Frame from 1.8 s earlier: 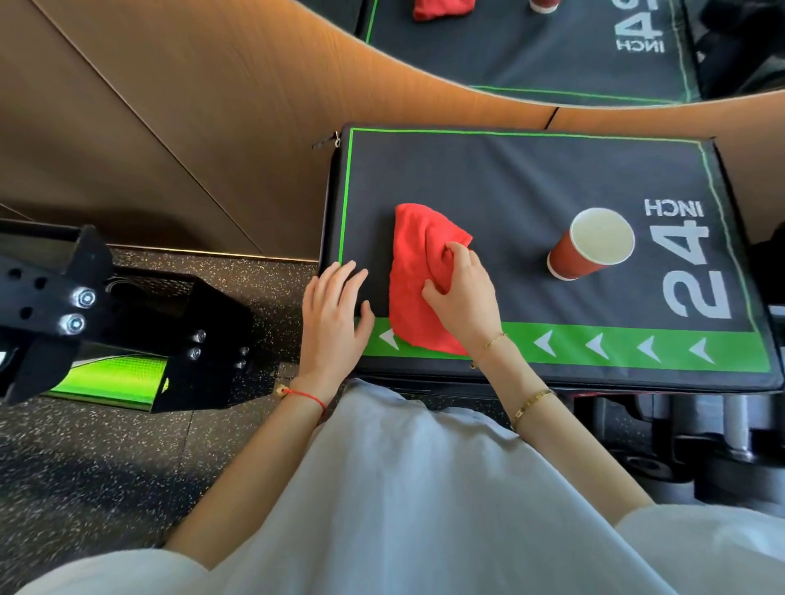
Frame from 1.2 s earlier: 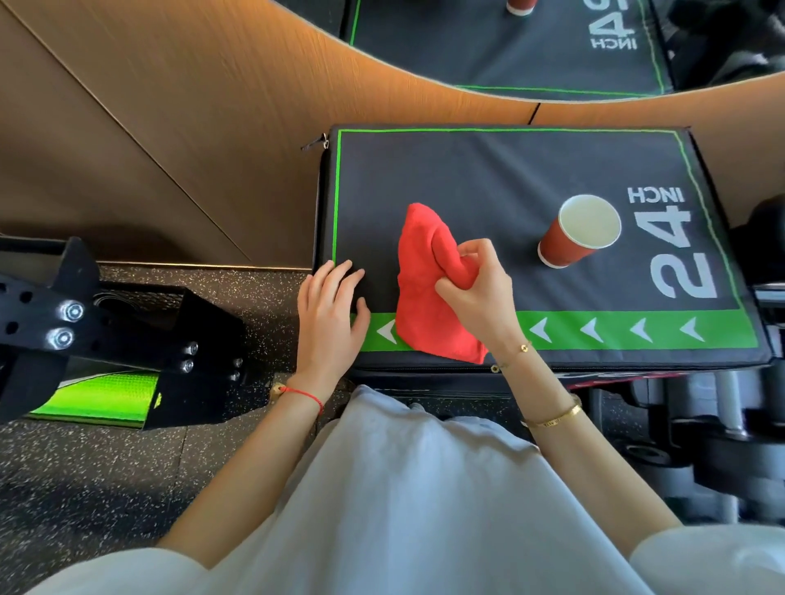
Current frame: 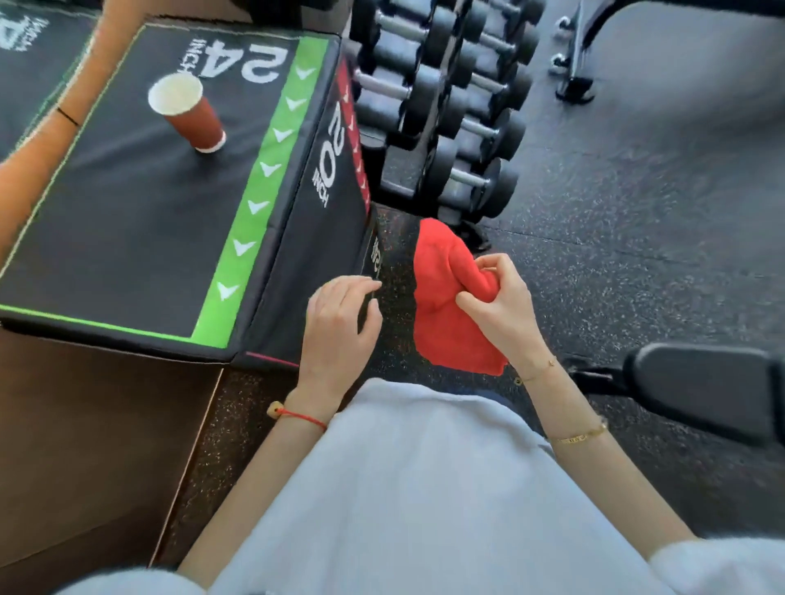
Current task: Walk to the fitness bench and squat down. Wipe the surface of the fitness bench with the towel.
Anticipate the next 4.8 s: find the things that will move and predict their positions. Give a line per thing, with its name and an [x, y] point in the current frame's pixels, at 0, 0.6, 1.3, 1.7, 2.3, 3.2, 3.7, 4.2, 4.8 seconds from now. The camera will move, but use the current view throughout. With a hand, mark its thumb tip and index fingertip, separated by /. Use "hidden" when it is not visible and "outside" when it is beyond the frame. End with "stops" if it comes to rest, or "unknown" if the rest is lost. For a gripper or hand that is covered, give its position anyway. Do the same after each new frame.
red towel: [450, 298] [760, 444] outside outside outside [735, 387] [744, 405] [744, 402] [740, 388]
left hand: [369, 304]/[377, 287] [680, 412]/[685, 395] outside outside outside [668, 381]/[669, 370] stops
right hand: [461, 296]/[471, 272] [778, 447]/outside outside outside outside [743, 391]/[754, 374] [718, 409]/[725, 386] [728, 406]/[730, 382] [726, 386]/[729, 365]

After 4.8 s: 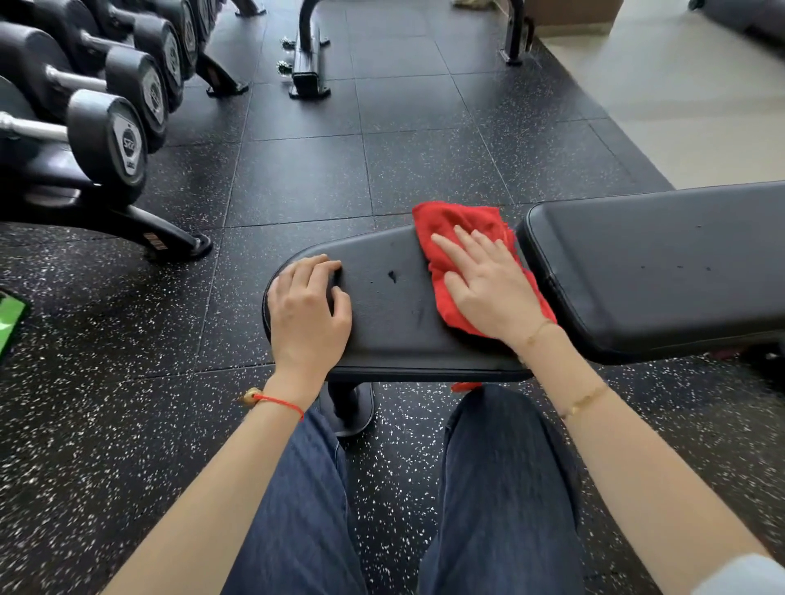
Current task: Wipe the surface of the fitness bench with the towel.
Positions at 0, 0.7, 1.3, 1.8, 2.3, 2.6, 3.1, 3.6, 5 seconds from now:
red towel: [476, 267] [356, 297] [355, 309] [456, 271] [472, 269] [477, 256] [478, 294] [456, 307] [452, 273]
left hand: [333, 291]/[333, 266] [263, 314]/[263, 283] [278, 301]/[279, 270] [346, 285]/[345, 264] stops
right hand: [450, 271]/[439, 233] [327, 309]/[305, 268] [324, 329]/[301, 285] [424, 277]/[420, 234] [442, 274]/[438, 230] [457, 258]/[450, 219] [456, 299]/[444, 254] [431, 315]/[414, 268] [426, 276]/[411, 235]

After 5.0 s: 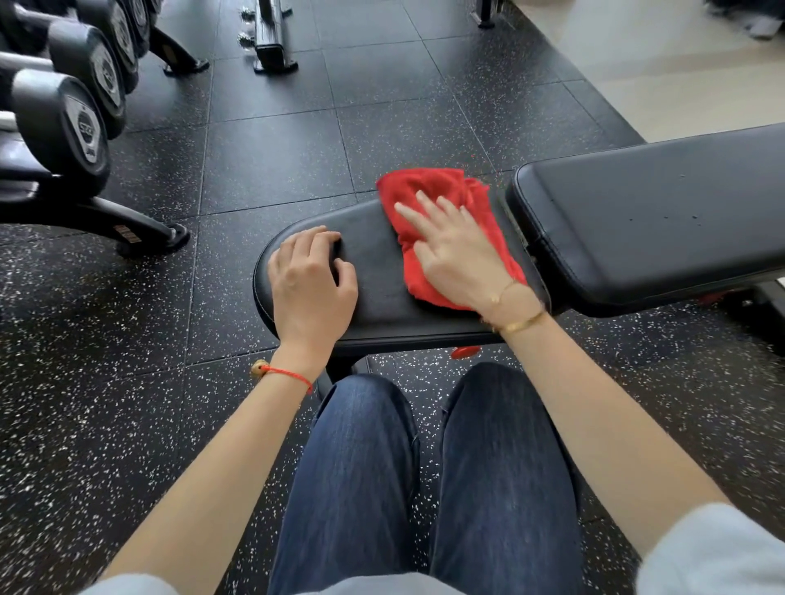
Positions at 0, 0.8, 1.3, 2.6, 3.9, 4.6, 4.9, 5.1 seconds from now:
red towel: [446, 238] [387, 286] [472, 252] [494, 250] [472, 221] [368, 269] [449, 241] [451, 214]
left hand: [337, 262]/[334, 239] [278, 284]/[284, 247] [387, 267]/[394, 237] [394, 261]/[393, 239] [387, 260]/[386, 241] [300, 321]/[292, 297] [343, 291]/[333, 265] [365, 268]/[356, 244]
right hand: [420, 242]/[402, 202] [366, 299]/[340, 255] [449, 250]/[440, 209] [480, 256]/[448, 221] [457, 223]/[430, 191] [352, 289]/[307, 265] [434, 251]/[399, 222] [428, 222]/[401, 188]

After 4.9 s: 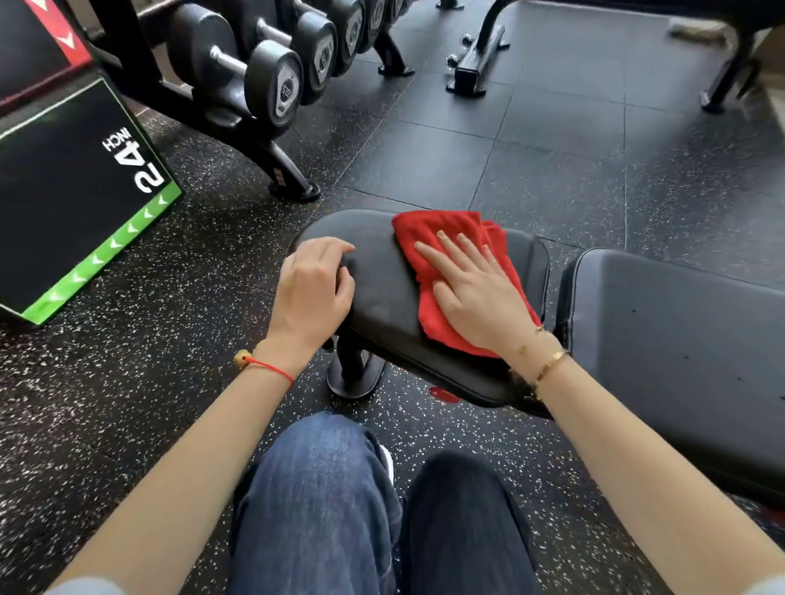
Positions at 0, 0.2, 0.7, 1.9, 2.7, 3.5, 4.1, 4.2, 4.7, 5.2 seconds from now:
red towel: [461, 280] [482, 259] [507, 272] [552, 290] [644, 323] [654, 365] [672, 369] [702, 375] [666, 361] [703, 329]
left hand: [342, 274]/[348, 250] [370, 265]/[377, 243] [422, 268]/[428, 251] [452, 273]/[458, 255] [539, 308]/[536, 285] [535, 309]/[533, 290] [535, 309]/[536, 290] [533, 311]/[534, 292] [530, 312]/[537, 286] [538, 313]/[535, 286]
right hand: [440, 281]/[423, 242] [454, 255]/[446, 215] [489, 266]/[485, 226] [550, 280]/[542, 235] [611, 310]/[606, 267] [622, 355]/[620, 304] [641, 358]/[640, 307] [673, 363]/[672, 310] [635, 349]/[632, 298] [672, 310]/[682, 268]

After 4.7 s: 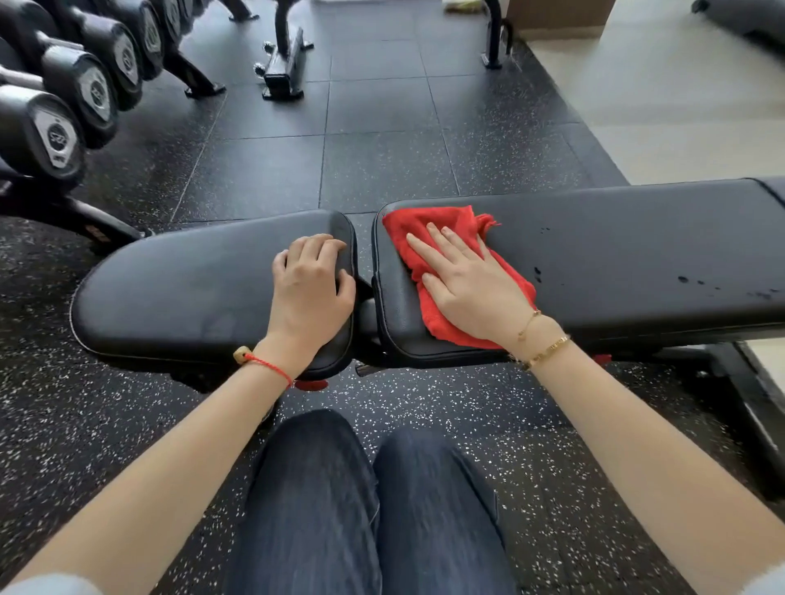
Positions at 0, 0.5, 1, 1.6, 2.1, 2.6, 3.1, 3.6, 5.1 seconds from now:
red towel: [454, 274] [477, 238] [472, 260] [473, 263] [464, 258] [466, 240] [496, 240] [543, 247] [568, 233]
left hand: [339, 275]/[339, 250] [345, 273]/[340, 250] [344, 269]/[336, 244] [338, 270]/[332, 249] [336, 272]/[327, 249] [336, 271]/[328, 251] [374, 266]/[361, 243] [451, 274]/[429, 249] [449, 275]/[434, 252]
right hand: [428, 273]/[413, 231] [450, 231]/[449, 194] [451, 262]/[436, 222] [451, 273]/[426, 234] [438, 267]/[411, 232] [438, 245]/[414, 209] [468, 243]/[447, 207] [518, 250]/[496, 212] [539, 234]/[523, 197]

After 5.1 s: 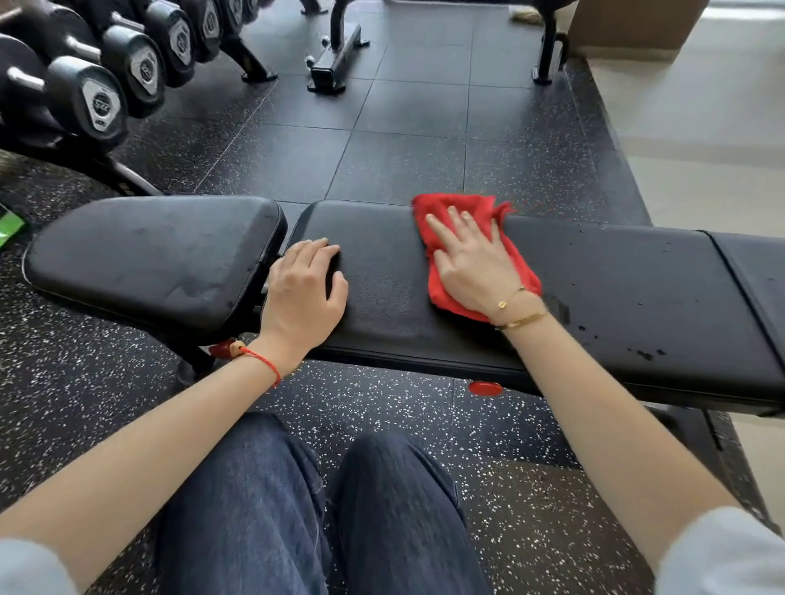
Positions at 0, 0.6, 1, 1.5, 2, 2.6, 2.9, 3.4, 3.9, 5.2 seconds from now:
red towel: [471, 255] [471, 254] [494, 297] [457, 310] [414, 286] [442, 273] [516, 289] [534, 319] [560, 270] [588, 288]
left hand: [334, 274]/[331, 250] [335, 272]/[332, 251] [333, 275]/[331, 252] [334, 274]/[330, 251] [332, 274]/[332, 252] [331, 275]/[334, 252] [328, 277]/[332, 250] [401, 268]/[399, 242] [484, 294]/[478, 261] [485, 287]/[485, 263]
right hand: [439, 251]/[435, 213] [440, 250]/[434, 212] [467, 294]/[452, 253] [428, 311]/[408, 270] [386, 292]/[367, 252] [413, 275]/[401, 234] [488, 283]/[478, 244] [510, 308]/[504, 263] [536, 260]/[533, 222] [558, 283]/[543, 241]

